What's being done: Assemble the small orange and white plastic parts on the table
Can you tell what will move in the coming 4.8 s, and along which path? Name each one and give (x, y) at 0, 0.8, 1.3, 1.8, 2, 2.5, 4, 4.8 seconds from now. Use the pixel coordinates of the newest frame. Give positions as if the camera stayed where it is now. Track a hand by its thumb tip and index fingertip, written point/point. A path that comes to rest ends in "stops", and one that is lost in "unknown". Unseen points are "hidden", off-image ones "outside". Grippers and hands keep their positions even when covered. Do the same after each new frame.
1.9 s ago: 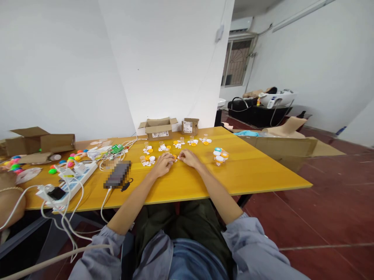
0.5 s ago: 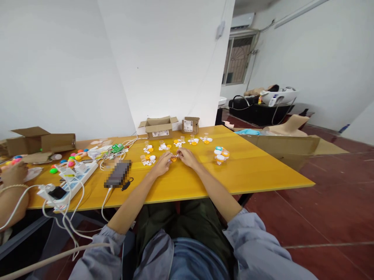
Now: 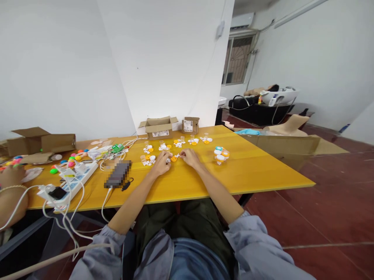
left hand: (167, 164)/(173, 159) (167, 161)/(168, 153) (168, 160)/(168, 153) (170, 160)/(169, 154) (169, 161)/(170, 153) (169, 159)/(165, 151) (165, 162)/(169, 153) (173, 164)/(177, 160)
right hand: (179, 157)/(177, 157) (180, 156)/(174, 154) (175, 156)/(169, 155) (174, 155)/(169, 152) (171, 159)/(168, 152) (170, 158)/(168, 153) (197, 148)/(197, 150) (213, 165)/(206, 159)

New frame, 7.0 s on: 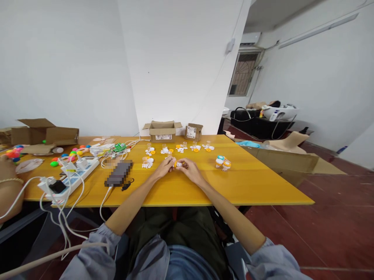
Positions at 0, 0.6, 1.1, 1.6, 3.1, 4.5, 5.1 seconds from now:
left hand: (177, 159)/(175, 165) (178, 160)/(174, 167) (178, 160)/(173, 166) (178, 159)/(173, 165) (178, 163)/(174, 163) (179, 169)/(177, 164) (179, 166)/(178, 164)
right hand: (176, 167)/(176, 165) (175, 169)/(176, 167) (175, 166)/(177, 167) (175, 167)/(178, 165) (187, 156)/(188, 153) (177, 168)/(175, 168) (177, 165)/(177, 165)

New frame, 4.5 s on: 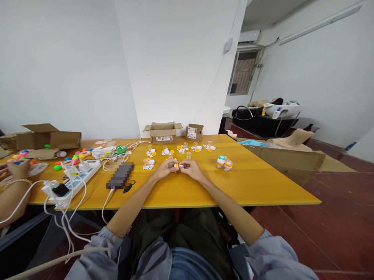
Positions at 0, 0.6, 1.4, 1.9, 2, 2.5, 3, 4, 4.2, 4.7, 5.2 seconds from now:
small white plastic part: (181, 166) (183, 164) (184, 164) (185, 160) (185, 161) (189, 159) (189, 158) (177, 163) stops
right hand: (178, 169)/(177, 169) (179, 166)/(178, 166) (180, 168)/(178, 166) (181, 163)/(178, 164) (181, 163)/(179, 163) (185, 161)/(185, 162) (185, 159)/(186, 161) (174, 165)/(173, 163) (176, 163)/(176, 167) (177, 161)/(178, 167) (178, 161)/(180, 169)

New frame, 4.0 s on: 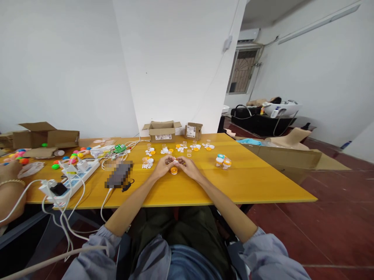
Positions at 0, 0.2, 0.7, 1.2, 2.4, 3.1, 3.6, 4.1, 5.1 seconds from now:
left hand: (178, 162)/(175, 162) (178, 163)/(175, 161) (178, 164)/(176, 161) (179, 165)/(181, 162) (178, 163)/(179, 162) (179, 168)/(179, 168) (177, 161)/(177, 163) stops
right hand: (173, 164)/(172, 162) (175, 162)/(174, 166) (176, 160)/(176, 166) (177, 160)/(179, 167) (178, 157)/(180, 166) (179, 158)/(179, 164) (174, 162)/(172, 162) (175, 161)/(174, 162) (177, 159)/(180, 168)

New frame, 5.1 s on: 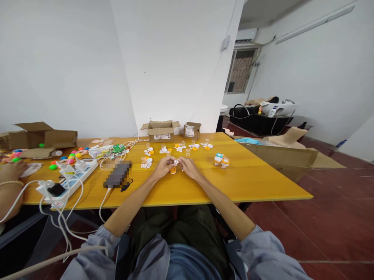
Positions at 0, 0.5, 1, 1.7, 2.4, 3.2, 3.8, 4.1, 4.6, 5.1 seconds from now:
left hand: (178, 165)/(177, 163) (177, 164)/(176, 162) (179, 163)/(178, 162) (178, 163)/(179, 162) (180, 169)/(183, 168) (175, 160)/(175, 164) (177, 162)/(176, 166) stops
right hand: (176, 159)/(179, 167) (175, 159)/(178, 165) (176, 159)/(179, 167) (179, 155)/(180, 164) (186, 162)/(186, 162) (179, 165)/(176, 166) (182, 162)/(180, 163) (184, 158)/(181, 157) (185, 157)/(185, 158) (187, 154)/(185, 155)

